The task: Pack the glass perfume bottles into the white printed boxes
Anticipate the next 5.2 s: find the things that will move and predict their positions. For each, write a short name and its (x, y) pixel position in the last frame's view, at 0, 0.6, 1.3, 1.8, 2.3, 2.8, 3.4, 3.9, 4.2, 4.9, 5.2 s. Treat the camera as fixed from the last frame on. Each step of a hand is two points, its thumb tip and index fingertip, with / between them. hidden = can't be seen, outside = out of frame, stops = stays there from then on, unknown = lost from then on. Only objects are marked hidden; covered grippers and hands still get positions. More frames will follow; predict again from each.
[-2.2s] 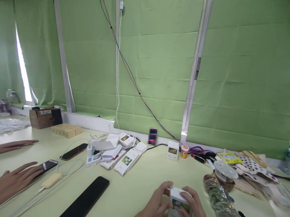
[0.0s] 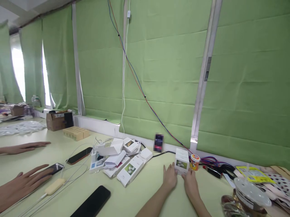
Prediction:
white printed box: (130, 171) (130, 170) (165, 194) (176, 192) (179, 192) (184, 196) (181, 201) (182, 203) (180, 211) outside outside
plain white cardboard insert: (145, 156) (145, 156) (146, 156) (145, 157) (147, 159) (159, 198) (141, 187) stops
left hand: (176, 172)/(175, 163) (141, 167)/(136, 155) (143, 162)/(148, 153) (145, 171)/(149, 169) (149, 170)/(151, 165) (149, 178)/(150, 178) (172, 212)/(163, 182) (168, 202)/(166, 189) (161, 192)/(158, 197) (155, 185)/(165, 189) (161, 193)/(170, 216)
right hand: (185, 173)/(187, 166) (178, 206)/(174, 195) (169, 207)/(166, 195) (176, 209)/(171, 194) (179, 208)/(174, 192) (189, 209)/(183, 192) (199, 204)/(193, 198) (195, 207)/(191, 199) (194, 215)/(190, 200) (197, 214)/(194, 206) (190, 214)/(192, 214)

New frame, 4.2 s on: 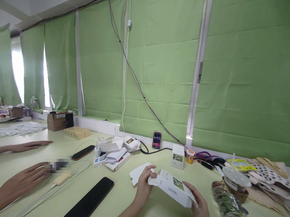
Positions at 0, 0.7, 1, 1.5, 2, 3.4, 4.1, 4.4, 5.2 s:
white printed box: (174, 188) (176, 195) (181, 207) (170, 187) (168, 183) stops
left hand: (159, 177)/(157, 182) (154, 172)/(162, 176) (159, 179)/(167, 197) (165, 186)/(157, 167) (163, 184)/(164, 174) (171, 207)/(165, 175) (171, 203)/(166, 176) stops
right hand: (186, 194)/(184, 184) (189, 194)/(187, 189) (184, 195)/(185, 196) (191, 187)/(191, 181) (179, 197)/(180, 183) (182, 190)/(176, 181) (182, 191)/(177, 182) (182, 192)/(177, 182) (180, 193)/(175, 182)

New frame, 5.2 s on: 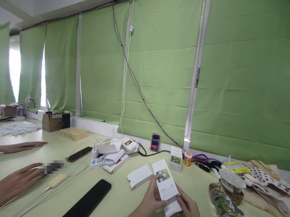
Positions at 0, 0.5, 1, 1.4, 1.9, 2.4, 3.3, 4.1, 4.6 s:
left hand: (170, 204)/(163, 178) (170, 208)/(162, 178) (169, 206)/(163, 177) (170, 205)/(163, 177) (165, 212)/(164, 176) (166, 208)/(164, 176) (166, 203)/(161, 172) (166, 201)/(164, 176) (166, 201)/(165, 176)

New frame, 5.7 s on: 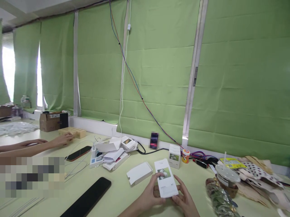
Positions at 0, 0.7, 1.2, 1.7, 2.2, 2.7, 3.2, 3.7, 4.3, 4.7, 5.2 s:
white printed box: (166, 180) (165, 181) (171, 189) (169, 192) (169, 187) (170, 188) (180, 194) (170, 186) (172, 185) stops
left hand: (167, 203)/(164, 177) (160, 185)/(154, 163) (164, 197)/(160, 169) (162, 196)/(162, 179) (162, 191)/(162, 177) (167, 207)/(167, 190) (166, 210)/(168, 195) (164, 198)/(166, 186) (157, 181)/(157, 169) (142, 179)/(138, 162) (151, 175)/(147, 164)
right hand: (175, 193)/(174, 176) (174, 194)/(169, 178) (183, 189)/(180, 180) (181, 200)/(173, 195) (179, 192)/(176, 179) (179, 194)/(177, 181) (190, 186)/(186, 173) (184, 184)/(178, 178) (176, 192)/(176, 183) (178, 191)/(177, 182) (178, 190)/(180, 184)

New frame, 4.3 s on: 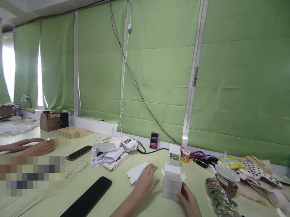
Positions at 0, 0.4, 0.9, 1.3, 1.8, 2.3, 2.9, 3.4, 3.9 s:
white printed box: (172, 184) (173, 184) (174, 183) (170, 188) (173, 194) (170, 201) (168, 196) stops
plain white cardboard insert: (137, 172) (143, 171) (145, 171) (141, 174) stops
left hand: (157, 180)/(158, 169) (143, 178)/(138, 162) (151, 175)/(147, 163) (174, 203)/(170, 177) outside/(175, 184) (165, 192)/(169, 180) (164, 189)/(162, 183) (163, 184)/(162, 182) (151, 170)/(152, 163)
right hand: (177, 192)/(176, 182) (178, 190)/(177, 181) (178, 189)/(180, 183) (177, 191)/(175, 185) (188, 188)/(183, 175) (184, 194)/(177, 190) (180, 194)/(176, 193) stops

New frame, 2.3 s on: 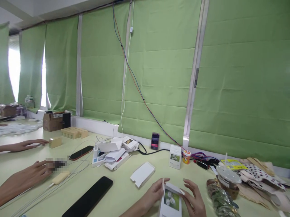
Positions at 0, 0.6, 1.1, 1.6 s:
white printed box: (171, 202) (169, 196) stops
left hand: (166, 192)/(170, 181) (165, 189)/(163, 183) (165, 185)/(163, 182) (152, 170)/(153, 164)

